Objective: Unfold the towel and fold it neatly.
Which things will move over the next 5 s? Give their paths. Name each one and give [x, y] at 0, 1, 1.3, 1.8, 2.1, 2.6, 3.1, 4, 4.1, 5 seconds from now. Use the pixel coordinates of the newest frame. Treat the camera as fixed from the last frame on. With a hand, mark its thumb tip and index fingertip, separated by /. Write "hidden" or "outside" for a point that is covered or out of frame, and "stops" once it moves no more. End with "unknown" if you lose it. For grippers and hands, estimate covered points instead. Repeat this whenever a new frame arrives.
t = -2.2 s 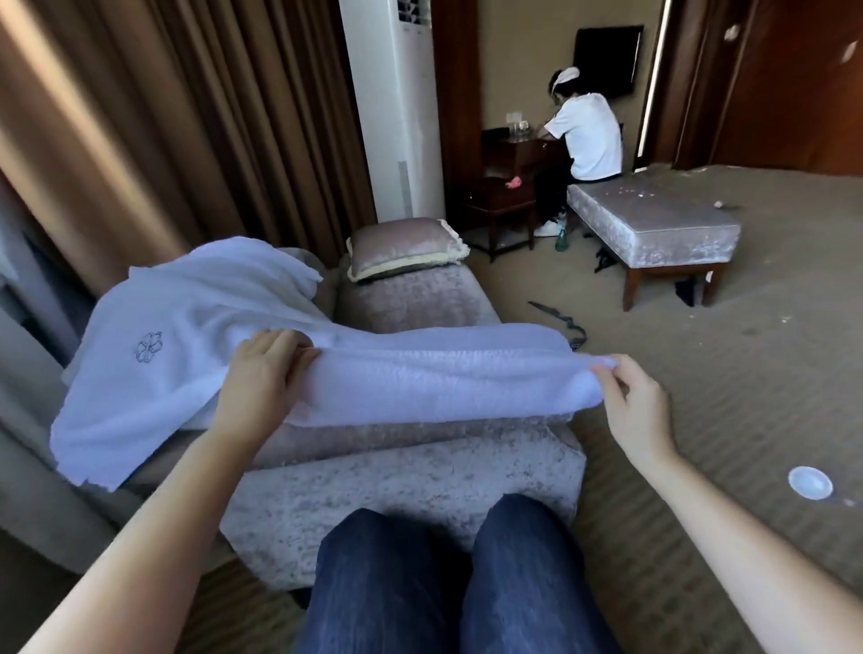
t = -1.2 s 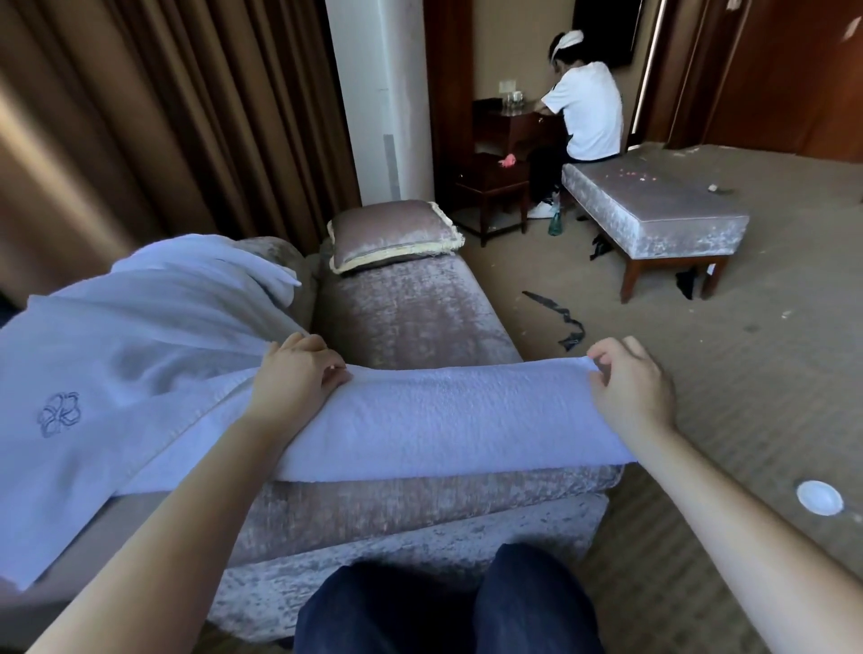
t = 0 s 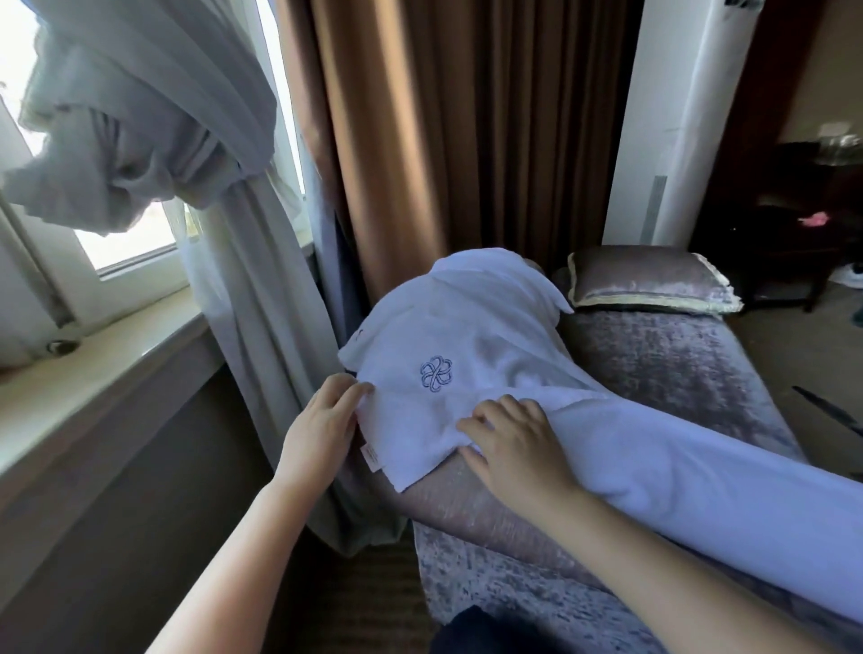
white towel with blue flower: [647, 465] [562, 439] [560, 443] [615, 467] [630, 476] [628, 474] [621, 464] [643, 448] [646, 451] [655, 482]
white towel with purple flower: [452, 351] [444, 333] [460, 324] stops
left hand: [349, 419]/[366, 389] [357, 384]/[341, 390] [397, 382]/[399, 333] [478, 396]/[482, 392] [513, 407]/[503, 390] [481, 337]/[483, 323] [474, 328]/[470, 331] [448, 278]/[452, 278] [440, 278]/[437, 282] [417, 389]/[409, 397]
right hand: [462, 446]/[467, 434] [443, 346]/[450, 308] [452, 340]/[461, 305] [581, 392]/[578, 390] [648, 425]/[641, 432] [615, 368]/[605, 353] [632, 374]/[630, 381] [680, 365]/[706, 372] [691, 361]/[711, 369] [590, 452]/[610, 469]

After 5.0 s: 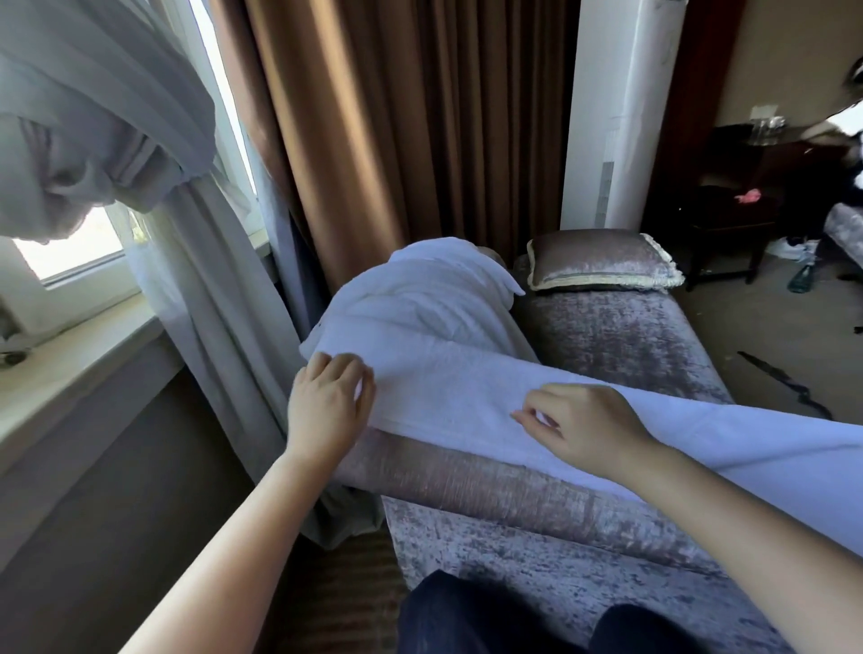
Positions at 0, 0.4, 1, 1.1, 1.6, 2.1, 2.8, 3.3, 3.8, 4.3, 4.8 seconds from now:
white towel with blue flower: [580, 432] [578, 422] [534, 418] [550, 425] [575, 435] [586, 435] [606, 439] [622, 439] [603, 438] [585, 433] [578, 435]
left hand: [364, 368]/[359, 378] [431, 387]/[419, 352] [641, 390]/[633, 380] [677, 402]/[669, 392] [713, 424]/[693, 435] [776, 435]/[736, 449] [773, 394]/[774, 404] [819, 436]/[821, 436] [825, 474]/[800, 458] [747, 418]/[713, 413] [761, 442]/[736, 429]
right hand: [518, 409]/[539, 423] [471, 392]/[466, 363] [724, 412]/[702, 421] [785, 448]/[753, 436] outside outside outside outside outside [827, 454]/[828, 422] outside/[854, 433]

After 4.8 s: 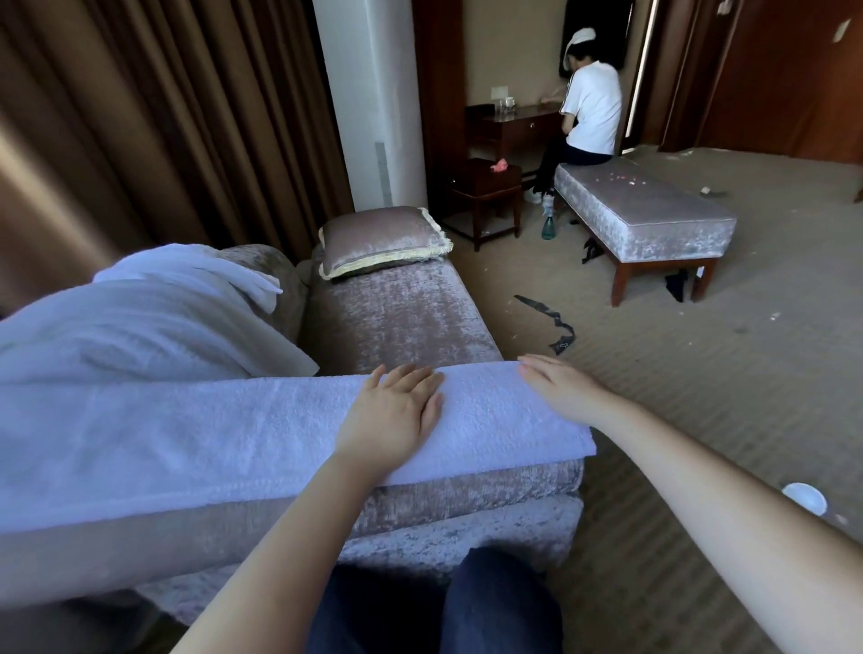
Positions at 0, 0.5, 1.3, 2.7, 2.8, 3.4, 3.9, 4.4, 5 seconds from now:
white towel with blue flower: [297, 438] [282, 438] [302, 435] [168, 442] [171, 443] [148, 448] [159, 446] [158, 449] [306, 435]
left hand: [435, 394]/[432, 385] [406, 362]/[399, 378] [469, 411]/[459, 376] [215, 363]/[217, 379] [192, 371]/[192, 391] [274, 416]/[274, 382] [271, 409]/[270, 398] [261, 418]/[266, 382] [401, 413]/[394, 377]
right hand: [520, 366]/[518, 357] [528, 354]/[525, 366] [539, 376]/[545, 391] [388, 457]/[358, 391] [403, 451]/[357, 397] [307, 396]/[322, 356] [310, 395]/[333, 362] [365, 384]/[385, 361] [506, 368]/[516, 357]

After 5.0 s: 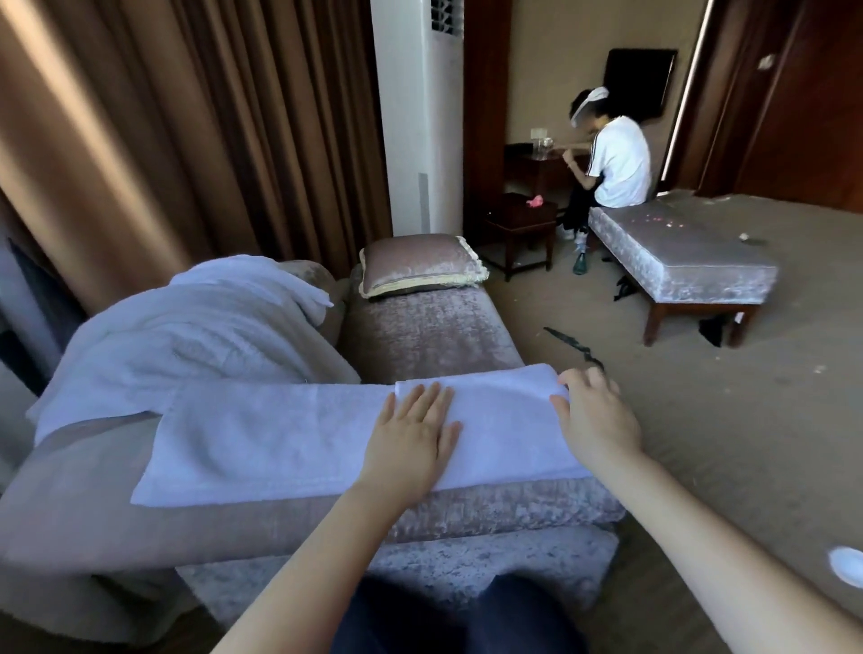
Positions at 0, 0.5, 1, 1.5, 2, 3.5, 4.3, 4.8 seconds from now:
white towel with blue flower: [364, 438] [397, 431] [387, 434] [388, 433] [438, 434] [485, 427] [481, 425] [540, 470]
left hand: [458, 425]/[447, 392] [196, 450]/[185, 434] [189, 438]/[143, 464] [174, 421]/[155, 422] [405, 347]/[390, 356] [455, 408]/[436, 400] [391, 417]/[390, 426] [457, 467]/[440, 451]
right hand: [556, 393]/[565, 384] [390, 393]/[388, 390] [385, 395]/[387, 396] [383, 400]/[374, 384] [418, 342]/[383, 283] [563, 388]/[550, 371] [560, 422]/[576, 431] [632, 475]/[647, 467]

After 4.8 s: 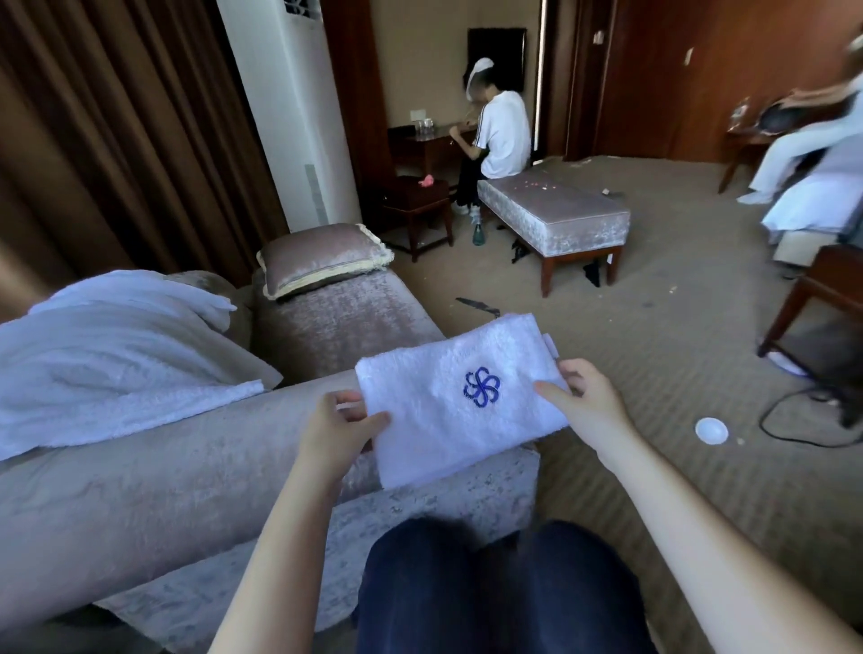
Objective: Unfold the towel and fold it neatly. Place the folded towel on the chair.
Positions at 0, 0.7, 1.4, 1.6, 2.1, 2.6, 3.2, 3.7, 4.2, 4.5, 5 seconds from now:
white towel with blue flower: [461, 398] [742, 468] outside outside hidden outside outside outside outside outside outside
left hand: [390, 412]/[373, 404] [616, 442]/[610, 428] outside outside outside outside outside outside outside outside outside
right hand: [533, 383]/[543, 374] outside unknown

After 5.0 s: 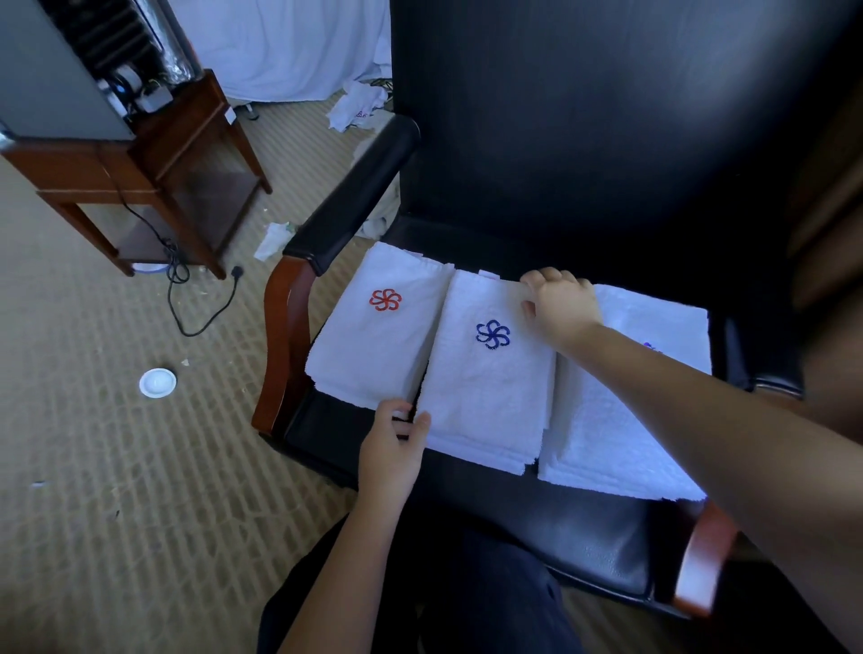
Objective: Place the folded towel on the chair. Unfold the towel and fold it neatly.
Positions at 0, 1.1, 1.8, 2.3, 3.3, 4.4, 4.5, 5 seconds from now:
white towel with blue flower: [488, 364] [577, 559] hidden hidden hidden hidden hidden hidden
left hand: [426, 413]/[413, 405] outside/[23, 631] unknown
right hand: [531, 298]/[528, 277] [339, 548]/[347, 479] unknown

